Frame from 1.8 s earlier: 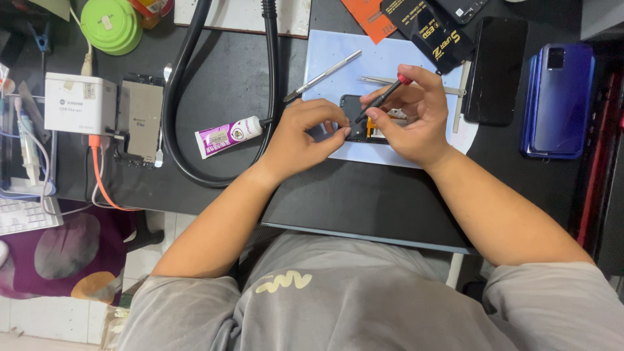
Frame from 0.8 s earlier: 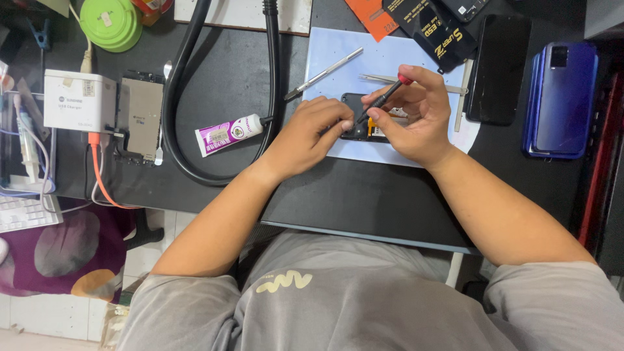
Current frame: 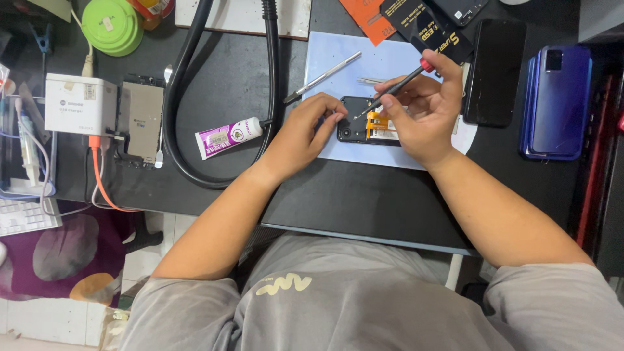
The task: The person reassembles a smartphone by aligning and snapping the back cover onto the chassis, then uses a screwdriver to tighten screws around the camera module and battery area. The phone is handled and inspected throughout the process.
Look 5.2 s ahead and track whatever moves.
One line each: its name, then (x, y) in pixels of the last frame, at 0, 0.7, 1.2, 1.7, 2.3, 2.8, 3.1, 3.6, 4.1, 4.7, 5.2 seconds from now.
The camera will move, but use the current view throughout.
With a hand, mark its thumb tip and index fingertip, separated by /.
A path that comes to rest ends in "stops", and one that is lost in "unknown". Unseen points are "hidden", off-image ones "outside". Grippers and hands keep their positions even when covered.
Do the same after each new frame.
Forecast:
red-capped precision screwdriver: (396, 88) (396, 88) (395, 92) (396, 91) (395, 94) (393, 95) (394, 96) (396, 98) (388, 96) (379, 104) (379, 103)
left hand: (341, 118)/(342, 114) (347, 131)/(344, 124) (342, 120)/(342, 115) (340, 117)/(340, 114) (339, 117)/(340, 114) (340, 119)/(340, 114) (347, 125)/(344, 109) (354, 147)/(354, 121) (350, 138)/(352, 125) (350, 136)/(352, 123) (353, 134)/(357, 121)
right hand: (385, 98)/(423, 58) (385, 99)/(423, 59) (385, 101)/(426, 73) (386, 101)/(428, 72) (383, 100)/(425, 76) (381, 103)/(427, 75) (382, 105)/(429, 80) (388, 108)/(422, 88) (380, 102)/(410, 82) (382, 109)/(393, 94) (382, 112)/(392, 91)

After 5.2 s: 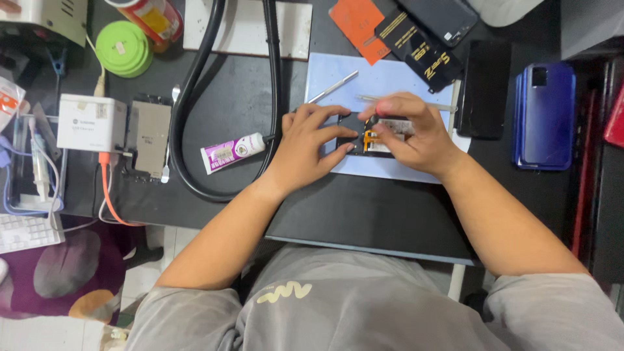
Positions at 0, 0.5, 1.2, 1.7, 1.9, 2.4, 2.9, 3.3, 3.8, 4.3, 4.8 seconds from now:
red-capped precision screwdriver: (372, 121) (382, 121) (387, 105) (398, 98) (420, 77) (417, 80) (418, 78) (416, 82) (422, 85) (417, 90) (412, 94)
left hand: (349, 151)/(352, 138) (354, 151)/(356, 137) (350, 153)/(354, 128) (360, 136)/(361, 109) (372, 122)/(370, 107) (369, 117)/(363, 111) (365, 107)/(363, 104) (356, 101)/(352, 97) (355, 113)/(353, 104) (354, 109)/(349, 101) (356, 109)/(348, 101)
right hand: (375, 130)/(384, 110) (367, 126)/(386, 103) (380, 122)/(399, 95) (387, 111)/(420, 80) (406, 91)/(454, 49) (408, 90)/(455, 52) (410, 87)/(461, 48) (404, 93)/(455, 63) (409, 91)/(462, 70) (403, 97)/(458, 79) (397, 99)/(449, 86)

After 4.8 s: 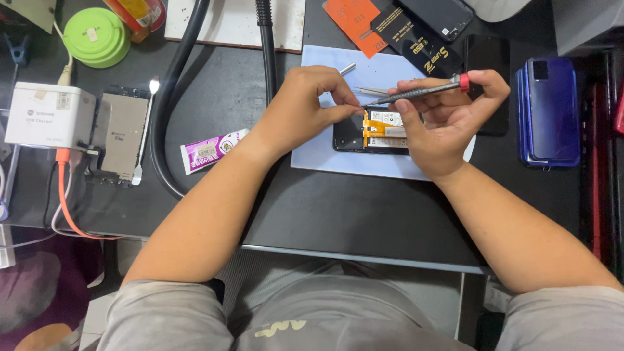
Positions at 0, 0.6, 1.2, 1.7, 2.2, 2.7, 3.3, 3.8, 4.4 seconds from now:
red-capped precision screwdriver: (417, 93) (411, 108) (412, 103) (406, 102) (383, 112) (374, 115) (369, 117) (377, 113) (369, 115)
left hand: (357, 110)/(349, 103) (355, 107)/(346, 101) (358, 117)/(351, 102) (344, 158)/(349, 98) stops
right hand: (401, 100)/(458, 82) (392, 113)/(447, 108) (392, 112)/(449, 100) (385, 115)/(433, 91) (373, 122)/(409, 94) (374, 125)/(389, 101) (370, 127)/(382, 103) (365, 119)/(394, 89) (364, 127)/(383, 99)

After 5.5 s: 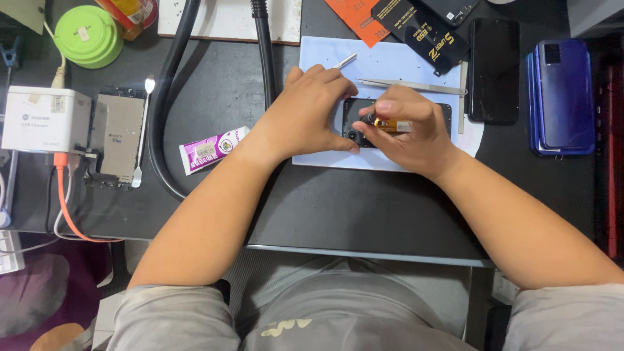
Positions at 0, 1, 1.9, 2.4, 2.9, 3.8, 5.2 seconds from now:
red-capped precision screwdriver: (371, 117) (403, 100) (411, 106) (411, 107) (416, 105) stops
left hand: (352, 153)/(350, 99) (360, 125)/(355, 119) (364, 119)/(357, 114) (364, 123)/(362, 114) (362, 122)/(357, 108) (361, 117)/(359, 114) (360, 121)/(360, 116)
right hand: (355, 123)/(380, 100) (388, 111)/(431, 85) (389, 115)/(438, 99) (393, 116)/(444, 98) (399, 113)/(450, 93) (399, 116)/(453, 97) (403, 112)/(458, 95)

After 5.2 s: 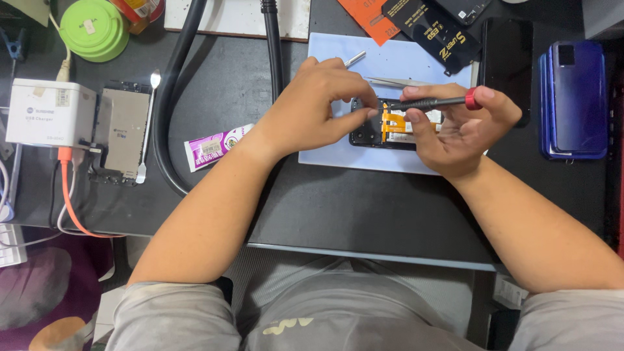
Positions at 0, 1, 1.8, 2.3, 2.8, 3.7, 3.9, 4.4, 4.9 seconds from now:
red-capped precision screwdriver: (431, 103) (430, 111) (405, 108) (403, 130) (406, 138) (386, 139) (389, 137) (422, 67) (391, 89)
left hand: (367, 118)/(367, 113) (372, 100)/(372, 96) (378, 97)/(375, 100) (382, 105)/(377, 102) (386, 110)/(380, 106) (369, 84)/(361, 81) (368, 81)/(359, 79) (339, 49)/(338, 63) (350, 59)/(343, 69)
right hand: (412, 110)/(470, 93) (410, 114)/(464, 96) (383, 119)/(401, 95) (385, 109)/(390, 105) (383, 113)/(392, 104) (375, 128)/(377, 120) (386, 127)/(380, 113) (413, 82)/(485, 21) (392, 87)/(418, 48)

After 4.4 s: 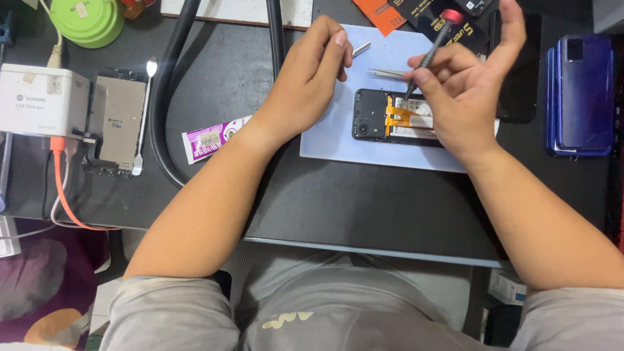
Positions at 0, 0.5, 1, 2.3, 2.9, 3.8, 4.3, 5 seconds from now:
red-capped precision screwdriver: (429, 58) (396, 81) (405, 72) (453, 60) (453, 66) (417, 105) (408, 105) (409, 106)
left hand: (344, 37)/(342, 52) (356, 48)/(348, 59) (360, 53)/(349, 63) (373, 73)/(372, 86) (375, 146)/(376, 63) (362, 134)/(371, 105) stops
right hand: (420, 73)/(496, 11) (396, 78)/(424, 38) (402, 69)/(428, 28) (452, 73)/(516, 49) (455, 76)/(518, 48) (416, 107)/(450, 88) (398, 113)/(430, 90) (391, 109)/(427, 89)

